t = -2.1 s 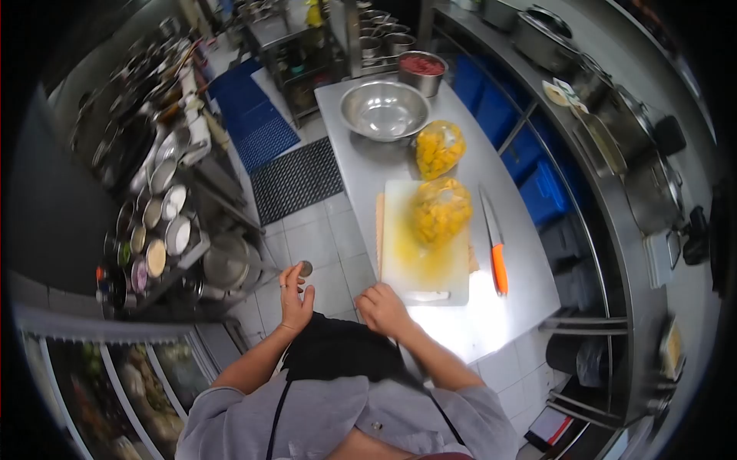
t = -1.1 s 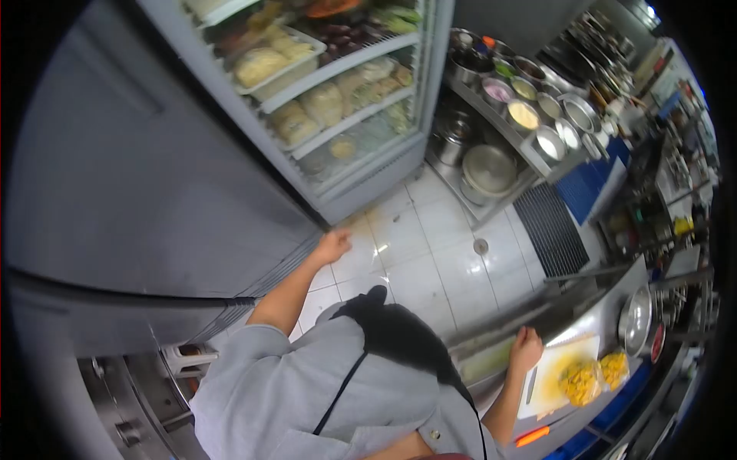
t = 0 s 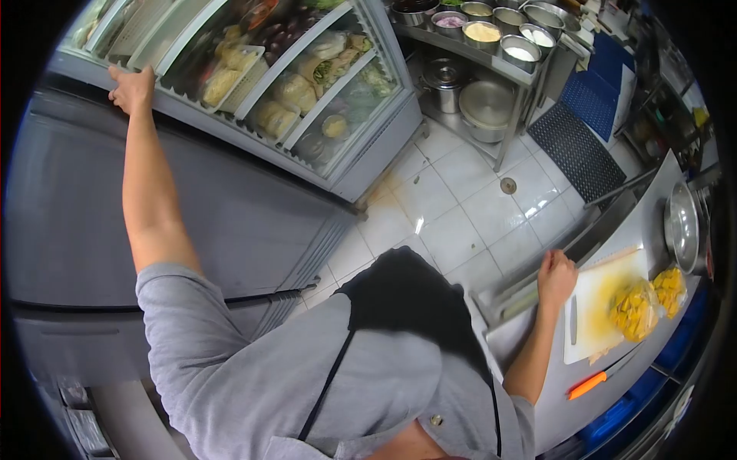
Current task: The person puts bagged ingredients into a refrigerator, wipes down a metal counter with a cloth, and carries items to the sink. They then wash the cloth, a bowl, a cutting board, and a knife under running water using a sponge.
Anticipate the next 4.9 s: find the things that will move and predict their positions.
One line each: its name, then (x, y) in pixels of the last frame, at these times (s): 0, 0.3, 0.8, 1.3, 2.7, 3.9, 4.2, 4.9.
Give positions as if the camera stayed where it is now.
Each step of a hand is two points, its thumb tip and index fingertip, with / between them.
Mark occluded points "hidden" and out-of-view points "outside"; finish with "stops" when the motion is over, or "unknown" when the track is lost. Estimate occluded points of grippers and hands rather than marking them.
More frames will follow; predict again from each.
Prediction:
clear bag of yellow chunks: (634, 310) (634, 310) (634, 310) (634, 310) (634, 310) (641, 315) (631, 317) (402, 123)
glass refrigerator door: (265, 69) (263, 68) (257, 57) (254, 57) (489, 31) (514, 96) stops
left hand: (149, 66)/(108, 72) (138, 65)/(102, 76) (135, 72)/(131, 75) (141, 74)/(131, 74) (527, 107)/(542, 97) (414, 196)/(424, 191) (415, 187)/(421, 182) (389, 122)/(407, 129)
right hand: (551, 252)/(553, 257) (550, 253)/(552, 257) (551, 254)/(553, 258) (549, 254)/(552, 260) (553, 252)/(555, 257) (641, 310)/(647, 328) (623, 333)/(637, 335) (394, 135)/(407, 109)

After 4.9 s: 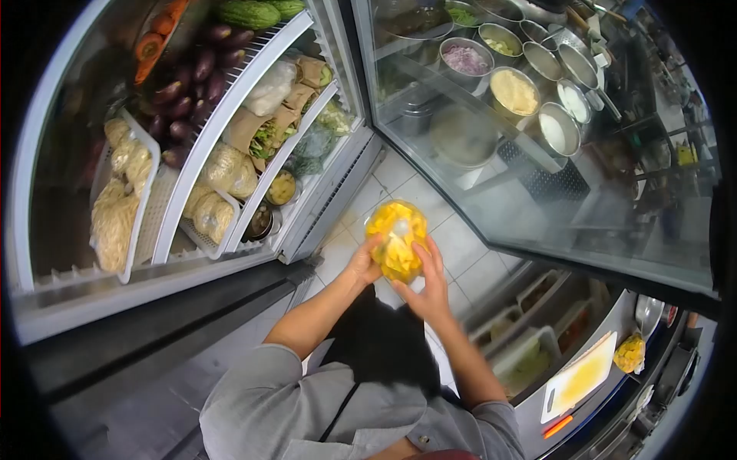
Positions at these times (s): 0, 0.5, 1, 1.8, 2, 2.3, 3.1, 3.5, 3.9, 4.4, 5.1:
clear bag of yellow chunks: (397, 238) (344, 164) hidden hidden hidden hidden hidden hidden hidden hidden hidden
clear bag of yellow chunks: (630, 353) (630, 353) (630, 353) (630, 353) (630, 353) (633, 354) (478, 340) (370, 245) (309, 161) (283, 126) hidden
left hand: (379, 235)/(396, 228) (339, 164)/(326, 151) (279, 117)/(282, 117) (387, 267)/(387, 250) (408, 346)/(416, 332) (378, 312)/(378, 297) (464, 354)/(479, 332) (363, 248)/(367, 236) (306, 163)/(302, 153) (282, 129)/(265, 128) (400, 374)/(414, 364)
right hand: (397, 281)/(417, 244) (406, 351)/(413, 340) (408, 343)/(413, 339) (569, 360)/(574, 353) (615, 356)/(628, 370) (630, 346)/(637, 367) (476, 369)/(500, 352) (396, 333)/(407, 317) (392, 345)/(393, 340) (394, 341)/(396, 338) (436, 404)/(437, 400)

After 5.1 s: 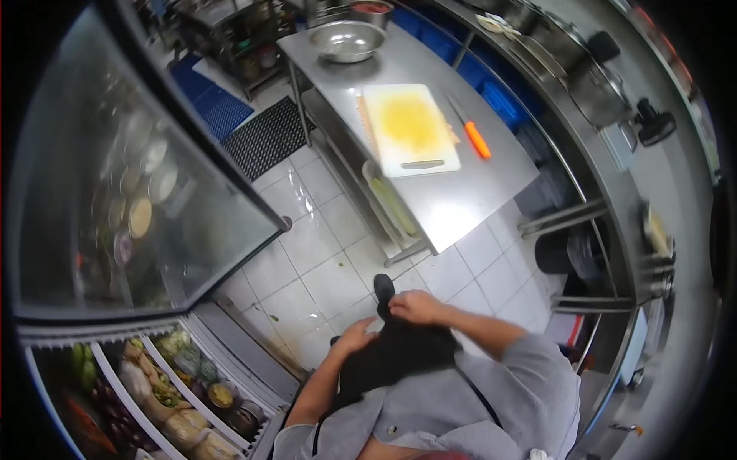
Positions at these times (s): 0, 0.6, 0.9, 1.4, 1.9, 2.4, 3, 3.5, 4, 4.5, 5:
glass refrigerator door: (127, 195) (93, 183) (76, 209) (109, 394) (151, 437) (147, 443) (102, 336) stops
orange-handled knife: (468, 124) (468, 124) (468, 124) (468, 124) (468, 124) (468, 124) (468, 124) (468, 124) (468, 124) (464, 125) (445, 145)
left hand: (378, 334)/(374, 318) (251, 175)/(240, 169) (270, 210)/(263, 205) (303, 319)/(297, 319) (293, 391)/(280, 387) (269, 422)/(257, 419) (367, 306)/(364, 293) (347, 186)/(345, 200) (342, 75)/(340, 77) (373, 103)/(363, 88) (376, 106)/(376, 107)
right hand: (394, 311)/(395, 307) (433, 215)/(432, 212) (431, 215)/(429, 212) (428, 216)/(426, 213) (426, 216)/(422, 214) (425, 215)/(423, 213) (430, 213)/(428, 212) (431, 211)/(434, 211) (436, 187)/(437, 187) (468, 149)/(477, 143) (443, 161)/(449, 163)

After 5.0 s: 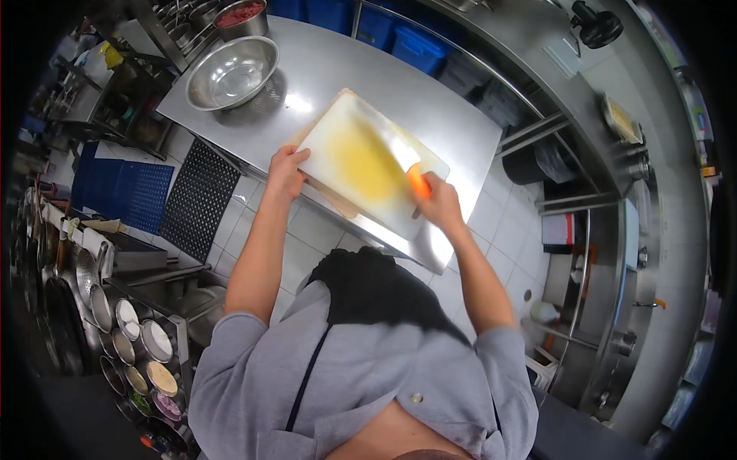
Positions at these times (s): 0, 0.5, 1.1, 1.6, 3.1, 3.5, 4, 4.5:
white cutting board with yellow stain: (370, 162) (383, 175) (406, 172) (404, 188) (422, 153) stops
orange-handled knife: (405, 164) (408, 178) (433, 184) (425, 197) (431, 172) stops
peach-colored cloth: (336, 204) (336, 204) (336, 204) (336, 204) (337, 169) (370, 180) (320, 113) (281, 127)
perforated steel bowl: (231, 74) (231, 74) (231, 74) (231, 74) (231, 74) (231, 74) (231, 76) (158, 165)
left hand: (308, 149)/(307, 146) (309, 160)/(313, 155) (331, 162)/(331, 158) (336, 159)/(337, 156) (309, 144)/(329, 138) (375, 170)/(379, 152) (210, 96)/(207, 114) (164, 200)/(153, 201)
right hand: (413, 191)/(418, 186) (440, 220)/(457, 206) (463, 219)/(448, 211) (440, 237)/(452, 212) (457, 230)/(461, 222) (382, 191)/(382, 167) (301, 120)/(313, 102) (248, 121)/(237, 107)

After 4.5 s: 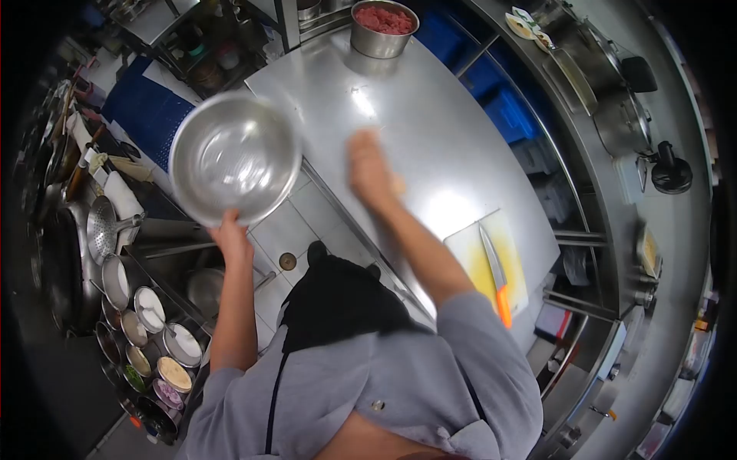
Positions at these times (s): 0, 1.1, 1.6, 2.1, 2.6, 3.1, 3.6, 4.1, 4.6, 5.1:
peach-colored cloth: (388, 178) (400, 74) (365, 115) (359, 111) (344, 107) (274, 87) (353, 72) (368, 71) (357, 221) (396, 246)
perforated steel bowl: (235, 160) (269, 224) (253, 208) (268, 213) (271, 215) (271, 224) (263, 215) (276, 212) (324, 244) (365, 295)
left hand: (236, 210)/(217, 200) (268, 258)/(258, 252) (255, 244)/(243, 238) (266, 249)/(252, 241) (268, 249)/(256, 242) (269, 258)/(255, 250) (263, 248)/(251, 241) (272, 244)/(260, 237) (314, 278)/(299, 262) (350, 328)/(338, 312)
right hand: (361, 160)/(355, 139) (397, 85)/(390, 74) (371, 128)/(378, 107) (356, 135)/(364, 111) (343, 131)/(350, 106) (276, 113)/(274, 93) (344, 87)/(357, 68) (358, 85)/(370, 66) (375, 256)/(361, 239) (394, 255)/(405, 230)

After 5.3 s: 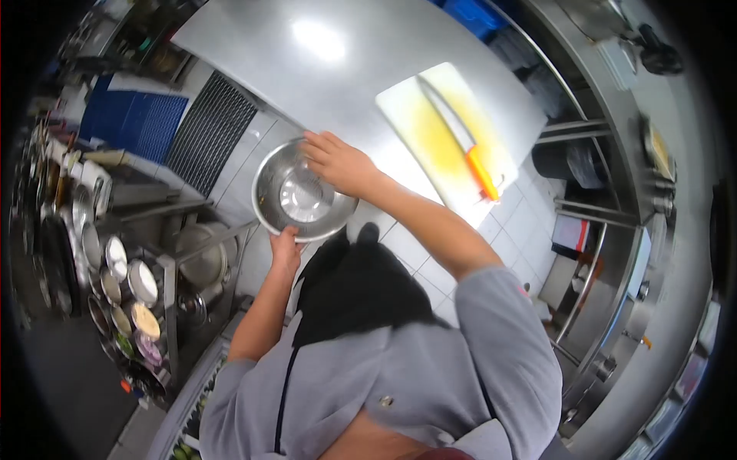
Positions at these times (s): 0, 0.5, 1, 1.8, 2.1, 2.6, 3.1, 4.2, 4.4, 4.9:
white cutting board with yellow stain: (447, 138) (447, 138) (447, 138) (481, 225) (535, 264) (590, 297) (623, 328) (605, 323) (598, 316) (586, 302)
orange-handled knife: (465, 145) (468, 142) (507, 177) (529, 263) (554, 301) (574, 341) (602, 366) (602, 343) (593, 339) (579, 326)
peach-colored cloth: (311, 147) (303, 201) (237, 178) (402, 119) (519, 165) (577, 227) (625, 249) (639, 272) stops
perforated steel bowl: (304, 191) (303, 196) (228, 168) (406, 102) (526, 151) (582, 221) (629, 248) (641, 270) stops
left hand: (295, 230)/(286, 217) (289, 238)/(280, 220) (237, 214)/(231, 204) (374, 150)/(374, 136) (498, 187)/(495, 174) (569, 234)/(565, 222) (623, 248)/(621, 239) (638, 274)/(636, 267) stops
right hand: (328, 167)/(309, 150) (455, 178)/(464, 159) (496, 197)/(506, 204) (509, 273)/(513, 267) (547, 306)/(548, 301) (579, 329)/(578, 329) (608, 349)/(607, 351) (604, 333)/(603, 334) (594, 331)/(593, 331) (580, 327)/(578, 327)

